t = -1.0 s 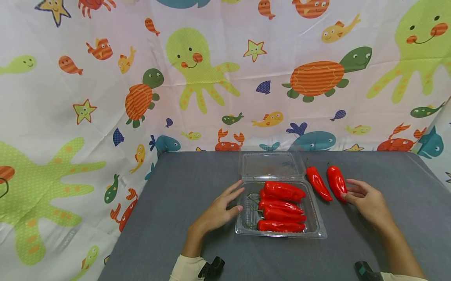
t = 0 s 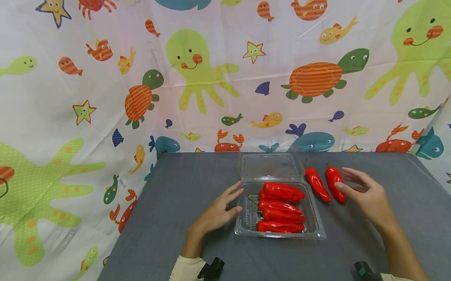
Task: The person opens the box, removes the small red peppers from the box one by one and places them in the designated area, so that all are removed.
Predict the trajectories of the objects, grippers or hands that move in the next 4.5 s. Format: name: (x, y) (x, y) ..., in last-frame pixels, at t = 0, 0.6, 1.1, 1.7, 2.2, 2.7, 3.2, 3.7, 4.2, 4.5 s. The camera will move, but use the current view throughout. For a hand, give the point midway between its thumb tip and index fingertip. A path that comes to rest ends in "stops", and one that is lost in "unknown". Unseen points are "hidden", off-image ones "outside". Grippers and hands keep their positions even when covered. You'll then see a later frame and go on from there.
right hand: (339, 175) (322, 178) (313, 182) (302, 189) (294, 195) (286, 203) (283, 207) (281, 210) stops

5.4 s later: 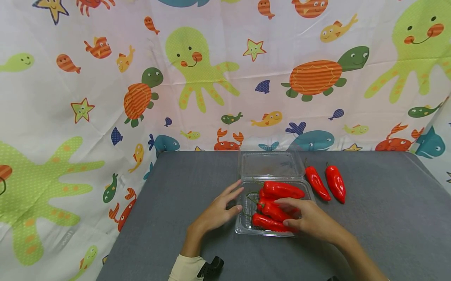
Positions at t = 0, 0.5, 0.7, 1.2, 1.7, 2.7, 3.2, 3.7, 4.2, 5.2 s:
red pepper: (276, 211) (276, 210) (276, 207) (278, 207) (278, 203) (291, 192) (304, 183) (319, 176) (331, 173) (353, 172)
right hand: (279, 213) (280, 212) (280, 209) (283, 208) (283, 205) (297, 194) (310, 185) (324, 179) (337, 175) (356, 175)

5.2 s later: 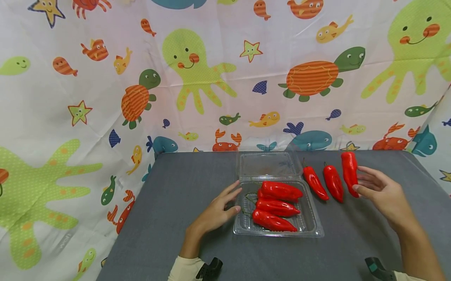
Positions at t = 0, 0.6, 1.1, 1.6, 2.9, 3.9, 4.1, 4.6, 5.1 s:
red pepper: (350, 172) (353, 178) (355, 182) stops
right hand: (353, 174) (356, 179) (359, 183) (359, 185) (363, 187) (359, 174) (353, 173) (336, 174) (319, 178)

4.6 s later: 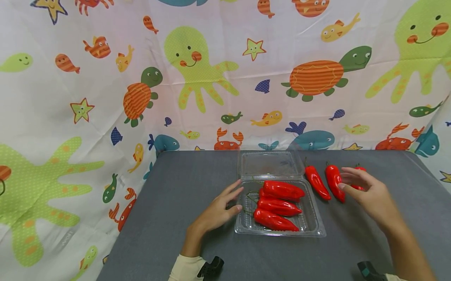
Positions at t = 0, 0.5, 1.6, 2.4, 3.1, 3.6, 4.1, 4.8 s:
right hand: (338, 175) (322, 179) (292, 199) (280, 211) (278, 215) (279, 217) stops

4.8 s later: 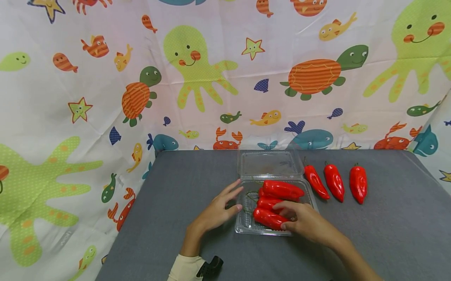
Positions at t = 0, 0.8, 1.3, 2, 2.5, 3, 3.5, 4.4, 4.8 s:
red pepper: (273, 220) (276, 210) (290, 198) (312, 187) (332, 179) (353, 173) (365, 174) (381, 177) (384, 180)
right hand: (277, 219) (282, 207) (297, 196) (320, 183) (339, 176) (358, 172) (370, 172) (388, 175) (393, 179)

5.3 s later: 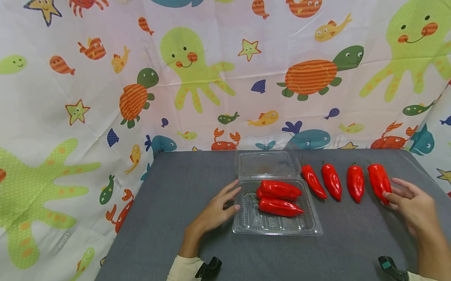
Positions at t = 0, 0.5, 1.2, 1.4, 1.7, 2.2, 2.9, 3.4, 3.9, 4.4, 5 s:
right hand: (389, 183) (389, 186) (389, 189) (390, 189) (394, 187) (389, 174) (366, 167) (349, 168) (338, 169) (323, 174) (305, 180)

